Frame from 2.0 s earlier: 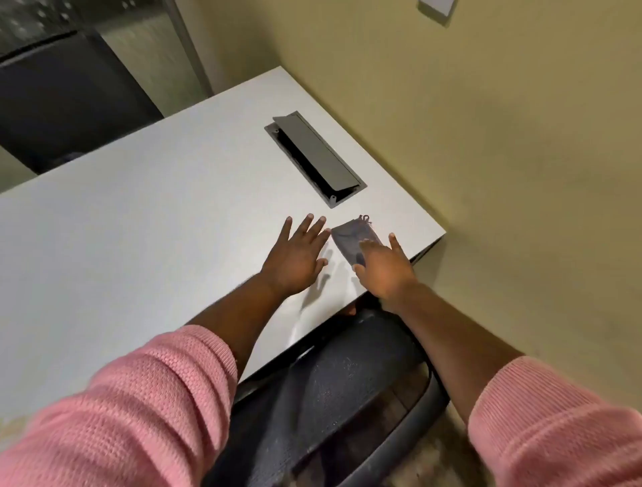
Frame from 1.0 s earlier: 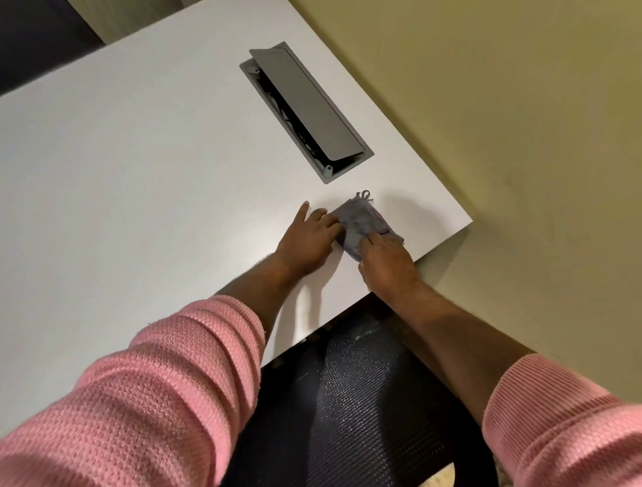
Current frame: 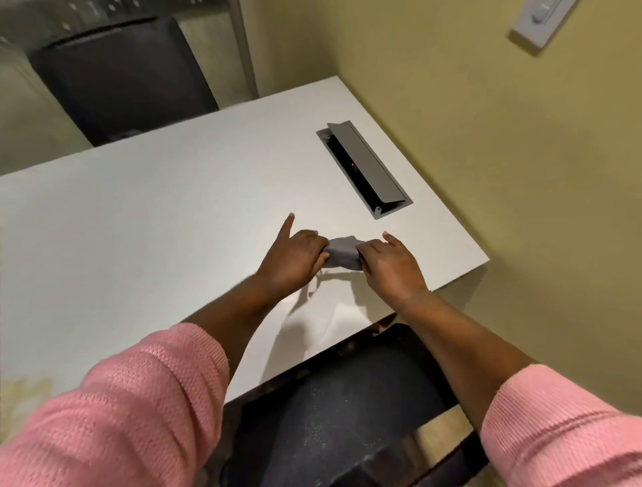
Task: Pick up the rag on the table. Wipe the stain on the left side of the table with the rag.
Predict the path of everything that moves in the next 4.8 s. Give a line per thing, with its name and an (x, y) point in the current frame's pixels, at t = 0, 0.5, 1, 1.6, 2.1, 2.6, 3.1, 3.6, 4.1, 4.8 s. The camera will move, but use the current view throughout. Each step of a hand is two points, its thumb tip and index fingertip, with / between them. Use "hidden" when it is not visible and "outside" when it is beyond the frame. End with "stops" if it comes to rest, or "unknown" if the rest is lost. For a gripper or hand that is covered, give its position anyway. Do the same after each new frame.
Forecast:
gray cloth rag with drawstring: (343, 253) (195, 330) (65, 437) (77, 426) (113, 440) (116, 424) (125, 420) (114, 407) (95, 400) (65, 383)
left hand: (323, 251)/(321, 249) (151, 345)/(148, 356) (19, 472)/(20, 466) (50, 460)/(44, 446) (117, 463)/(104, 435) (138, 412)/(123, 388) (145, 398)/(120, 385) (141, 409)/(136, 378) (126, 409)/(108, 387) (85, 376)/(72, 357)
right hand: (371, 264)/(364, 250) (243, 335)/(228, 325) (130, 430)/(112, 430) (128, 417)/(114, 416) (136, 423)/(139, 406) (169, 386)/(156, 364) (169, 386)/(155, 363) (170, 385)/(155, 363) (168, 386)/(154, 363) (153, 376)/(139, 355)

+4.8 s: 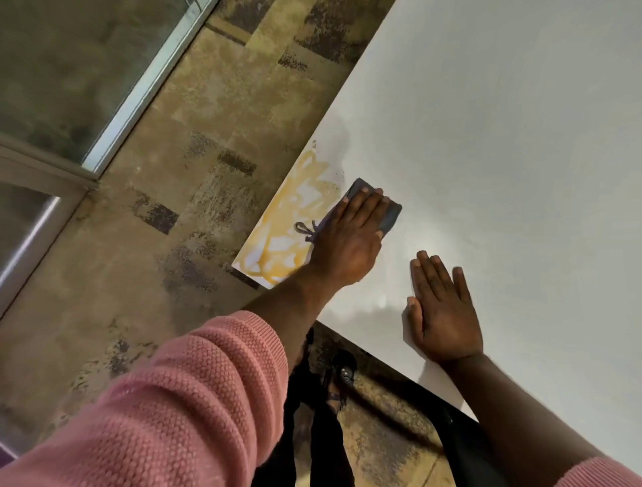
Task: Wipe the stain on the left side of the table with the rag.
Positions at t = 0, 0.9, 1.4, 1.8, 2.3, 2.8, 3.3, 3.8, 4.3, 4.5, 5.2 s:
gray cloth rag with drawstring: (356, 217) (331, 270) (321, 287) (295, 258) (260, 245) (267, 254) (296, 227) (387, 263) (386, 260) (386, 240) (356, 194)
left hand: (375, 231)/(379, 198) (348, 280)/(350, 245) (338, 304)/(342, 268) (315, 271)/(310, 236) (282, 259)/(273, 226) (286, 265)/(280, 232) (315, 241)/(313, 208) (410, 272)/(404, 237) (307, 266)/(290, 230) stops
right hand: (417, 299)/(420, 261) (414, 299)/(419, 262) (412, 302)/(418, 264) (355, 287)/(367, 249) (356, 288)/(368, 250) (355, 288)/(367, 249) (364, 284)/(372, 246) (427, 293)/(450, 264) (366, 260)/(402, 236) (360, 234)/(397, 211) (336, 201)/(361, 167)

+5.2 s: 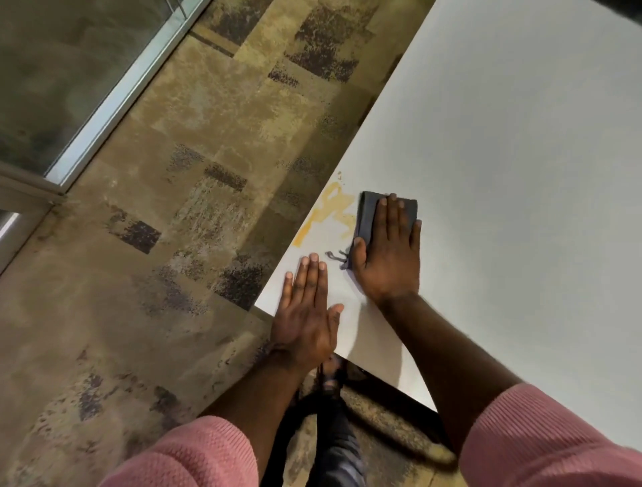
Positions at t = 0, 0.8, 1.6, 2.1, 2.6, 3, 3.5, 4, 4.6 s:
gray cloth rag with drawstring: (384, 229) (372, 261) (358, 221) (359, 206) (287, 265) (291, 281) (334, 215) (316, 244) (287, 290)
left hand: (337, 301)/(316, 263) (336, 301)/(316, 263) (313, 304)/(281, 268) (313, 304)/(282, 267) (265, 298)/(236, 272) (320, 284)/(291, 254) (333, 196)/(314, 184) (313, 222)/(302, 219) (282, 265)/(275, 266)
right hand: (364, 235)/(388, 201) (358, 278)/(367, 236) (343, 234)/(353, 196) (341, 214)/(350, 178) (277, 290)/(273, 245) (355, 253)/(361, 217) (354, 254)/(360, 218) (355, 256)/(361, 218) (347, 258)/(359, 218)

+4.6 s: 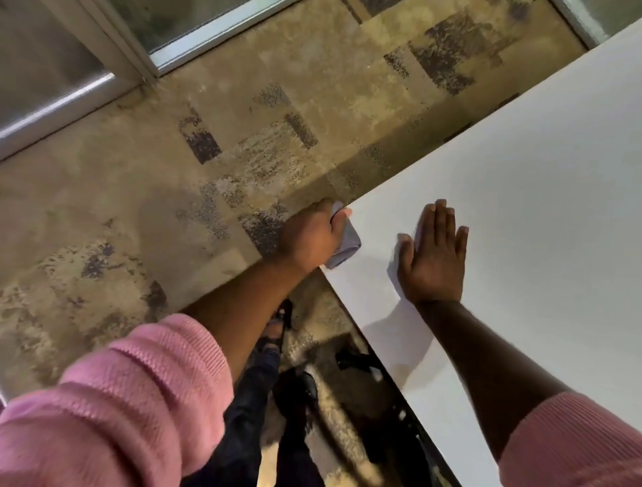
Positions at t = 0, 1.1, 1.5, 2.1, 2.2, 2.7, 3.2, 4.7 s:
gray cloth rag with drawstring: (336, 238) (405, 396) (367, 324) (329, 259) (315, 230) (322, 232) (392, 192) (472, 211)
left hand: (345, 211)/(333, 213) (408, 381)/(361, 363) (376, 340)/(342, 319) (325, 254)/(296, 241) (311, 232)/(286, 220) (319, 226)/(304, 209) (414, 192)/(407, 155) (388, 241)/(396, 206)
right hand: (408, 234)/(436, 206) (409, 235)/(439, 207) (407, 235)/(438, 206) (408, 235)/(439, 206) (409, 234)/(439, 206) (409, 233)/(438, 205) (420, 234)/(443, 203) (460, 219)/(491, 201)

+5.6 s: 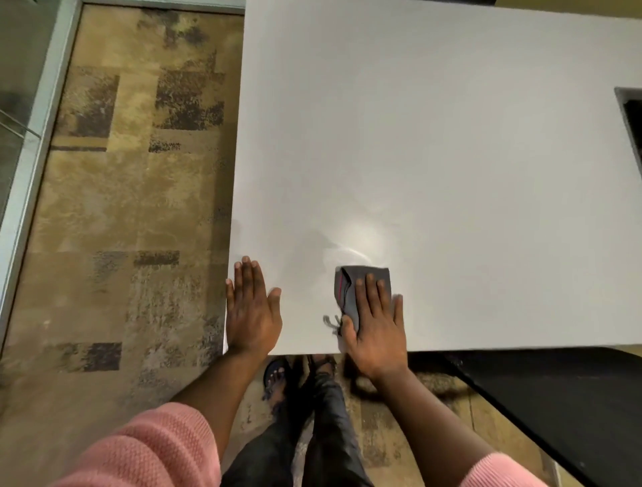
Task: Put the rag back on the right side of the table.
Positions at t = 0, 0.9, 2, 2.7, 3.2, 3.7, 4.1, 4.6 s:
gray cloth rag with drawstring: (363, 299) (360, 353) (434, 336) outside outside outside outside outside
left hand: (273, 289)/(250, 266) (343, 321)/(361, 309) (409, 312)/(402, 299) outside outside outside outside outside
right hand: (349, 316)/(364, 282) (392, 371)/(391, 362) (490, 359)/(486, 339) outside outside outside outside outside

